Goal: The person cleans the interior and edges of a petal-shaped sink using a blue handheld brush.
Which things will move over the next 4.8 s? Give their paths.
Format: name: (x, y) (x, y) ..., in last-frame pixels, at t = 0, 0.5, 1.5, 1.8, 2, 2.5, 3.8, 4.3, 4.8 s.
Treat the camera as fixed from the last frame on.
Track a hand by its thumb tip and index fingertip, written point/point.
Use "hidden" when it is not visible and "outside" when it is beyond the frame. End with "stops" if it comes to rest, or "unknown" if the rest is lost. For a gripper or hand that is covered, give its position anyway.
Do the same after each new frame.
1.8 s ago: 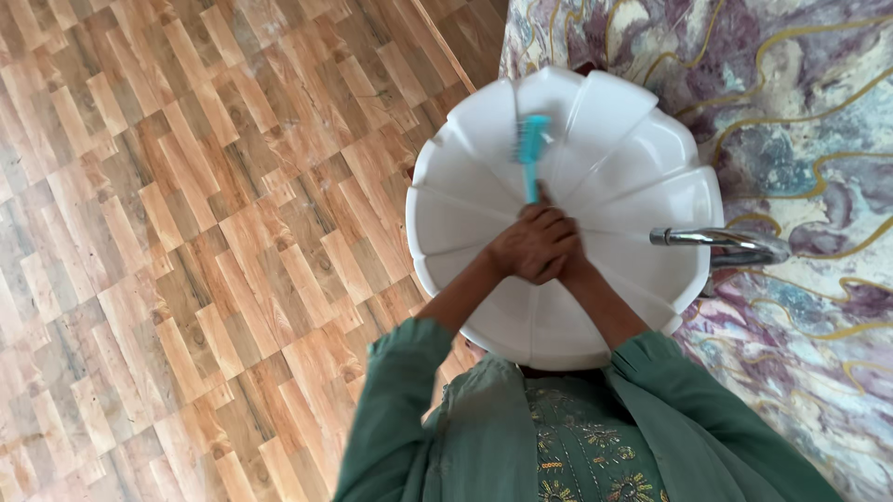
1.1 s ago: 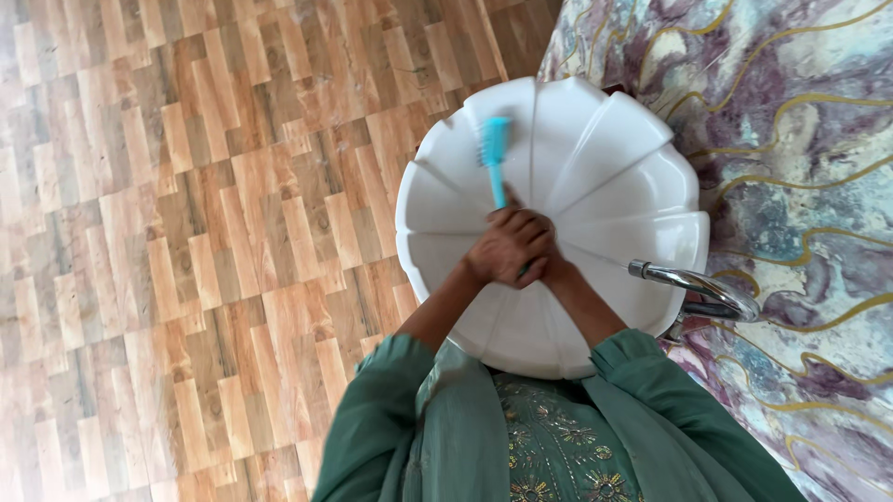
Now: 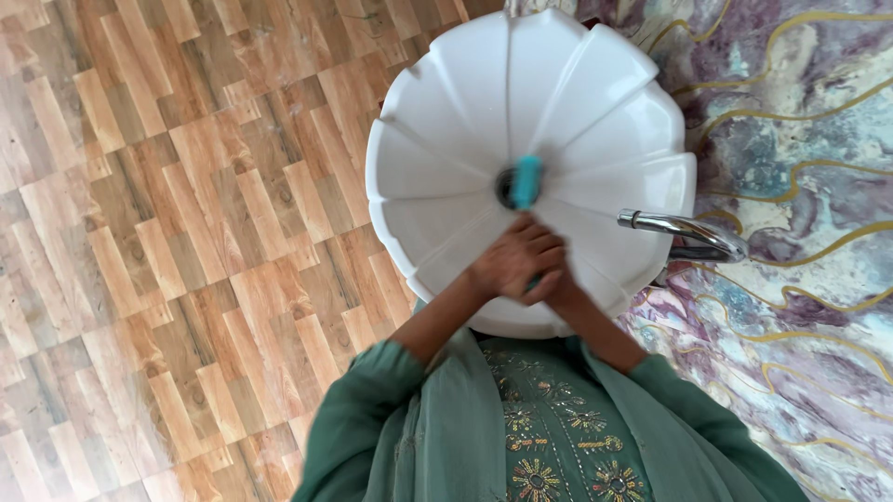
blue handheld scrub brush: (525, 201) (583, 256) (462, 197) (434, 245) (449, 160) (464, 129) (520, 73) (593, 100) (584, 147)
left hand: (554, 280)/(555, 258) (586, 328)/(603, 300) (522, 282)/(528, 252) (532, 317)/(532, 288) (511, 255)/(518, 225) (510, 233)/(515, 201) (545, 159)/(558, 129) (581, 186)/(603, 162) (573, 207)/(600, 186)
right hand: (521, 272)/(520, 249) (550, 314)/(553, 298) (470, 249)/(460, 233) (474, 275)/(448, 265) (458, 211)/(444, 188) (473, 184)/(466, 154) (508, 140)/(501, 118) (556, 164)/(558, 139) (521, 217)/(525, 194)

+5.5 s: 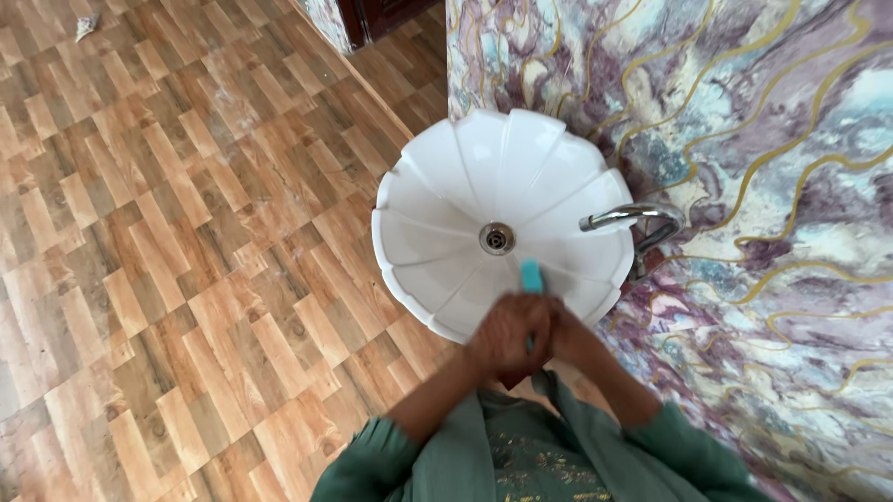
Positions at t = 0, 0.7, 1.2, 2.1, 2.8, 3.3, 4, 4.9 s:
blue handheld scrub brush: (532, 286) (460, 278) (475, 270) (463, 270) (447, 292) (411, 241) (532, 253) (507, 266)
left hand: (544, 330)/(551, 314) (489, 345)/(506, 321) (457, 331)/(473, 322) (431, 315)/(451, 305) (422, 320)/(438, 315) (387, 302)/(407, 295) (438, 253)/(490, 238) (486, 222)/(512, 215)
right hand: (532, 332)/(522, 313) (472, 327)/(469, 310) (453, 335)/(455, 327) (441, 321)/(448, 315) (434, 349)/(437, 337) (397, 308)/(406, 289) (478, 261)/(494, 253) (450, 286)/(494, 290)

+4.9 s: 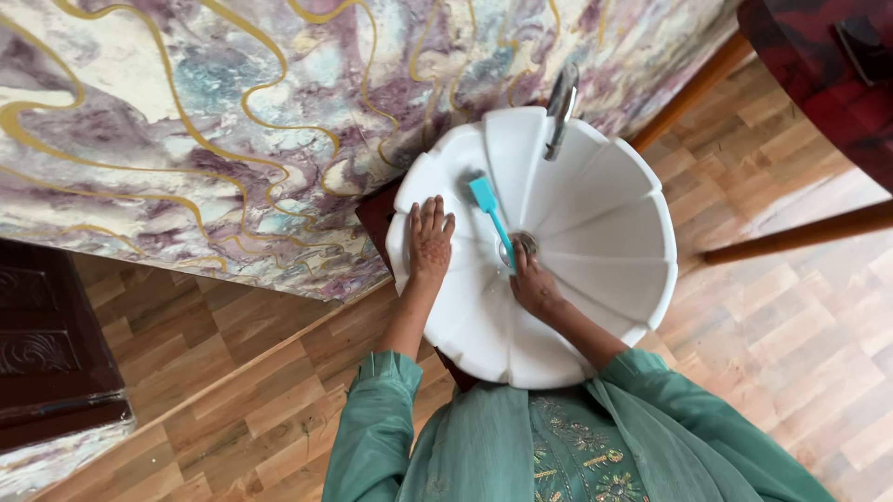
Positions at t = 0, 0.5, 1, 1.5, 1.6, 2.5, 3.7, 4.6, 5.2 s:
blue handheld scrub brush: (500, 227) (630, 284) (583, 212) (542, 189) (478, 219) (510, 250) (517, 283) (577, 294) (549, 333)
left hand: (450, 241)/(449, 213) (453, 231)/(451, 212) (452, 237)/(454, 214) (458, 236)/(458, 205) (464, 231)/(457, 195) (466, 227)/(463, 198) (462, 230)/(450, 209) (508, 289)/(504, 239) (558, 326)/(567, 310)
right hand: (511, 287)/(523, 243) (645, 340)/(641, 305) (577, 253)/(571, 235) (531, 240)/(524, 228) (503, 255)/(494, 249) (529, 291)/(512, 269) (554, 311)/(532, 296) (588, 334)/(574, 315) (576, 370)/(570, 324)

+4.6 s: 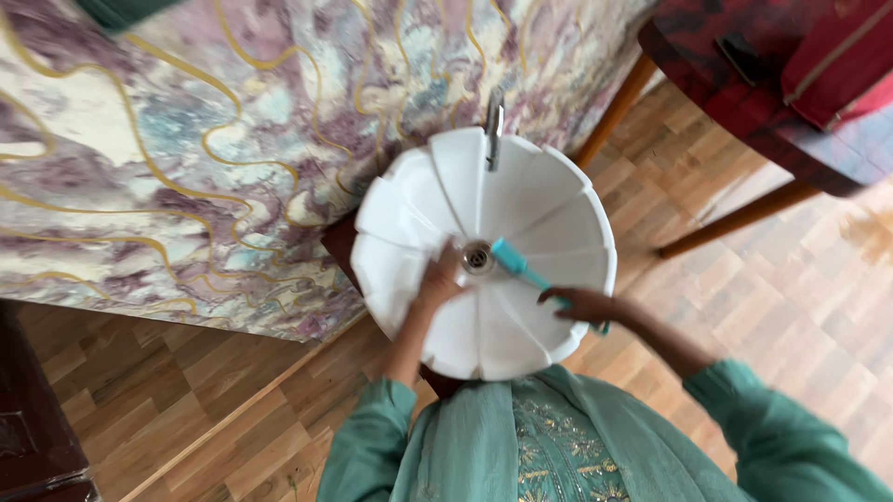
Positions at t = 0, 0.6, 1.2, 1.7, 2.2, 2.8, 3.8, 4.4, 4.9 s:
blue handheld scrub brush: (540, 282) (515, 313) (502, 301) (499, 276) (489, 274) (477, 281) (461, 318) (451, 324) (484, 295)
left hand: (478, 287)/(468, 241) (526, 312)/(532, 296) (530, 328)/(526, 304) (531, 319)/(528, 304) (525, 320)/(518, 308) (515, 299)/(510, 301) (499, 345)/(491, 343) (495, 344)/(492, 335) (499, 334)/(496, 322)
right hand: (555, 316)/(540, 301) (536, 332)/(526, 294) (523, 338)/(524, 340) (518, 318)/(501, 290) (500, 323)/(485, 291) (505, 307)/(484, 281) (488, 347)/(471, 314) (489, 357)/(466, 322) (475, 352)/(461, 321)

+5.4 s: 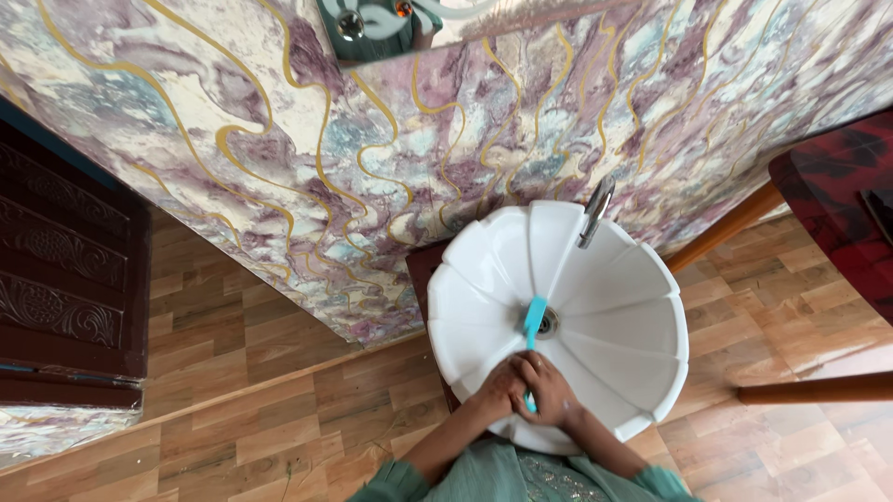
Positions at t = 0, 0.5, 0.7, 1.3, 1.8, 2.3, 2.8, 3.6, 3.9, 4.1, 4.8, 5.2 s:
blue handheld scrub brush: (532, 342) (543, 334) (566, 377) (514, 361) (515, 362) (510, 343) (485, 337) (577, 368) (545, 322) (527, 357) (519, 319) (527, 326)
left hand: (532, 388)/(533, 376) (556, 374)/(558, 361) (565, 379)/(564, 366) (530, 400)/(534, 387) (530, 409)/(533, 394) (535, 383)/(537, 371) (505, 386)/(506, 376) (560, 406)/(563, 386) (566, 368)/(563, 358) (549, 402)/(547, 381) (526, 356)/(519, 350) (527, 367)/(526, 355)
right hand: (509, 394)/(510, 358) (535, 376)/(537, 341) (549, 364)/(547, 339) (520, 405)/(519, 369) (516, 410)/(513, 373) (513, 385)/(510, 353) (490, 396)/(483, 360) (540, 400)/(536, 384) (550, 346)/(541, 325) (527, 402)/(519, 371) (505, 362)/(499, 336) (502, 375)/(499, 342)

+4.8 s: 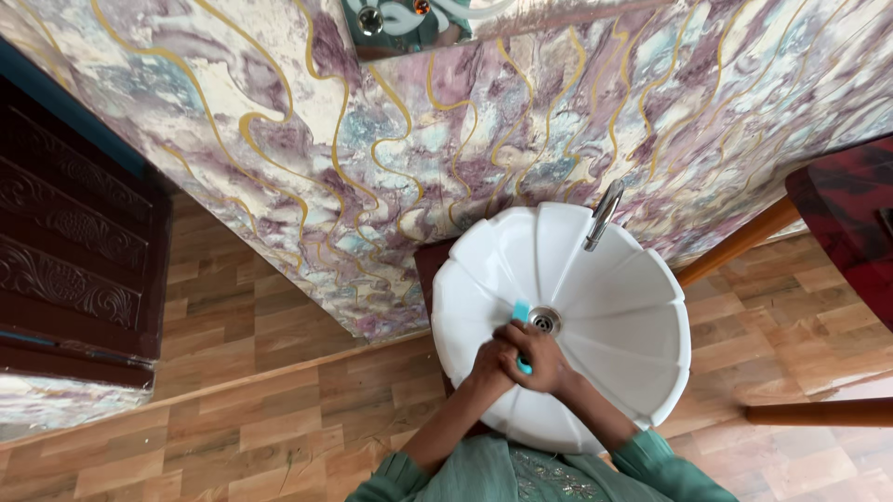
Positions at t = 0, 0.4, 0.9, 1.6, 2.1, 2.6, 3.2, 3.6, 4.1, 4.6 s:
blue handheld scrub brush: (520, 321) (528, 329) (526, 329) (478, 352) (503, 351) (536, 351) (547, 338) (534, 330) (528, 341) (526, 345)
left hand: (526, 359)/(519, 352) (526, 370)/(526, 358) (537, 367)/(530, 367) (507, 391)/(503, 384) (521, 390)/(525, 377) (538, 385)/(540, 367) (573, 375)/(579, 365) (562, 374)/(567, 362) (538, 374)/(546, 359) (539, 387)/(537, 371)
right hand: (504, 361)/(499, 336) (501, 374)/(500, 341) (523, 361)/(519, 334) (502, 390)/(498, 355) (503, 396)/(502, 361) (511, 385)/(506, 357) (548, 370)/(542, 343) (532, 372)/(524, 344) (518, 380)/(507, 346) (520, 385)/(510, 358)

